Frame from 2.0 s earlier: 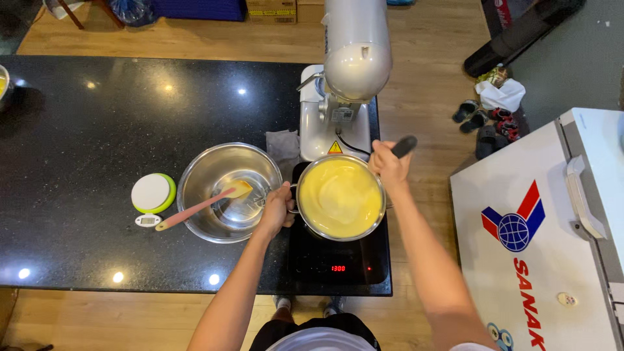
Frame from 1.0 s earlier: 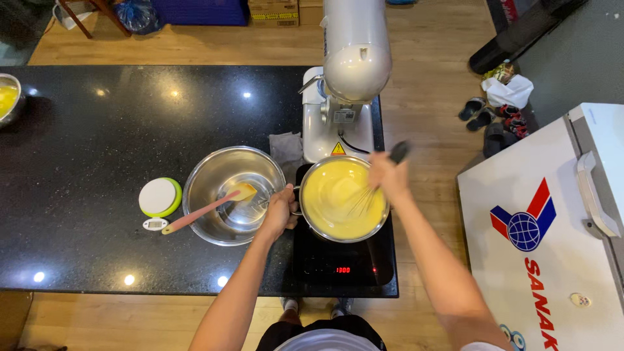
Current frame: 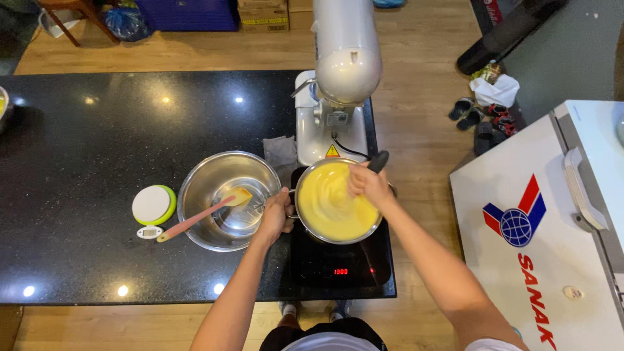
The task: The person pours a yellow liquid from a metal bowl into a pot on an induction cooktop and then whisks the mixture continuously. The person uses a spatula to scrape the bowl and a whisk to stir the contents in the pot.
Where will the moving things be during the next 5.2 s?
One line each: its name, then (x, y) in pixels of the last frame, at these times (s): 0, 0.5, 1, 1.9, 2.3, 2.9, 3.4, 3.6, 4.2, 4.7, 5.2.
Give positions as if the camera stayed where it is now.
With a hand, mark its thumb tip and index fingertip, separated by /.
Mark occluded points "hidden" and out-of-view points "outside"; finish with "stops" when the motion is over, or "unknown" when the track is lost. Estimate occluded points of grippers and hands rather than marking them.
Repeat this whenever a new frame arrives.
wire whisk with black handle: (361, 178) (359, 181) (364, 175) (359, 182) (378, 175) (380, 169) (379, 172) (361, 179) (371, 181) (361, 181) (363, 181)
right hand: (355, 162)/(370, 180) (363, 160)/(364, 167) (368, 155)/(372, 171) (358, 159)/(372, 174) (365, 155)/(374, 173) (374, 152)/(380, 171) (367, 154)/(376, 171) (358, 162)/(370, 169) (361, 158)/(369, 176) (354, 162)/(367, 176) (368, 158)/(368, 172)

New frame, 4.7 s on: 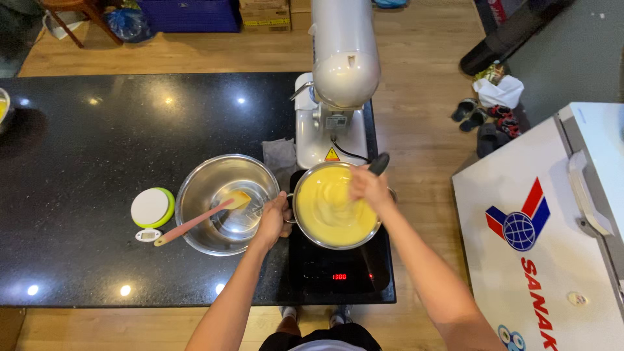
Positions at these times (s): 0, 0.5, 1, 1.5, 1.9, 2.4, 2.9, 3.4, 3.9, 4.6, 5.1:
wire whisk with black handle: (361, 183) (363, 183) (372, 177) (385, 171) (360, 183) (368, 176) (381, 172) (367, 181) (357, 183) (382, 168) (371, 181)
right hand: (354, 163)/(367, 178) (368, 160)/(368, 174) (376, 154)/(378, 171) (370, 156)/(377, 177) (365, 160)/(371, 175) (370, 155)/(375, 173) (364, 157)/(374, 178) (355, 165)/(366, 177) (351, 164)/(362, 178) (367, 154)/(374, 174) (360, 161)/(367, 174)

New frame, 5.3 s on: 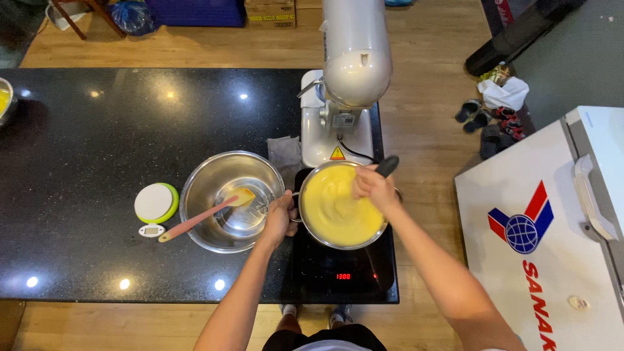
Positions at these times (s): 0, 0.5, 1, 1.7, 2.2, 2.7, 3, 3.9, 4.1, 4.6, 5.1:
wire whisk with black handle: (367, 183) (365, 186) (376, 175) (364, 183) (371, 175) (378, 179) (383, 170) (383, 176) (368, 182) (371, 178) (390, 173)
right hand: (362, 165)/(375, 181) (368, 163)/(375, 181) (379, 157)/(381, 176) (358, 164)/(373, 179) (373, 156)/(373, 169) (364, 162)/(373, 173) (367, 158)/(372, 173) (368, 161)/(377, 174) (362, 165)/(378, 183) (379, 160)/(378, 165) (373, 158)/(382, 177)

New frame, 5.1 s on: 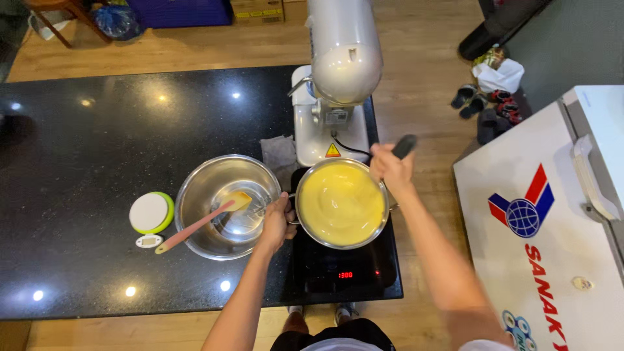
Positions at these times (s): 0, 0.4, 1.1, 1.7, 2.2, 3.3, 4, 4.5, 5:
wire whisk with black handle: (385, 170) (365, 178) (370, 185) (360, 185) (370, 173) (374, 175) (377, 172) (379, 178) (357, 182)
right hand: (366, 155)/(377, 174) (370, 155)/(372, 166) (360, 162)/(374, 180) (355, 164)/(373, 184) (374, 152)/(374, 173) (355, 160)/(367, 176) (374, 151)/(381, 173) (361, 161)/(370, 176) (355, 162)/(372, 179)

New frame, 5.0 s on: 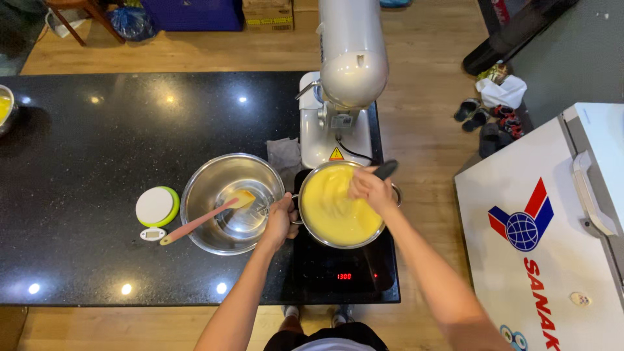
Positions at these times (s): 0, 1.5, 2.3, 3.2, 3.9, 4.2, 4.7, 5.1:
wire whisk with black handle: (363, 183) (362, 182) (383, 168) (380, 169) (364, 183) (368, 178) (382, 172) (369, 178)
right hand: (361, 164)/(377, 182) (365, 160)/(376, 181) (373, 154)/(383, 175) (369, 158)/(380, 179) (370, 159)/(377, 179) (375, 155)/(379, 168) (365, 157)/(376, 176) (380, 158)/(380, 170)

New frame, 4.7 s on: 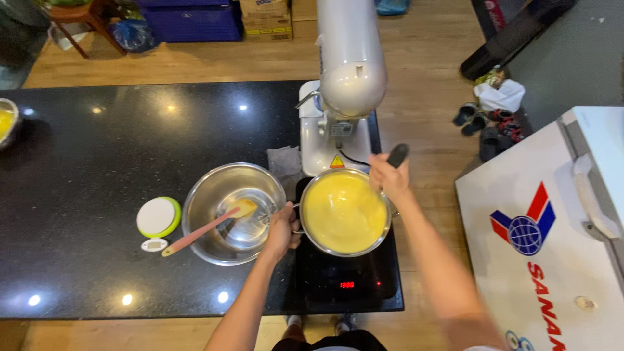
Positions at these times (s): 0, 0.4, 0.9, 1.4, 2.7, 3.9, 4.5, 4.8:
wire whisk with black handle: (383, 180) (370, 187) (384, 184) (367, 190) (377, 186) (379, 189) (376, 187) (374, 190)
right hand: (366, 166)/(377, 185) (380, 167)/(380, 179) (369, 170)/(378, 185) (358, 173)/(373, 188) (366, 171)/(372, 185) (363, 175)/(375, 190) (364, 171)/(371, 185) (362, 177)/(372, 189)

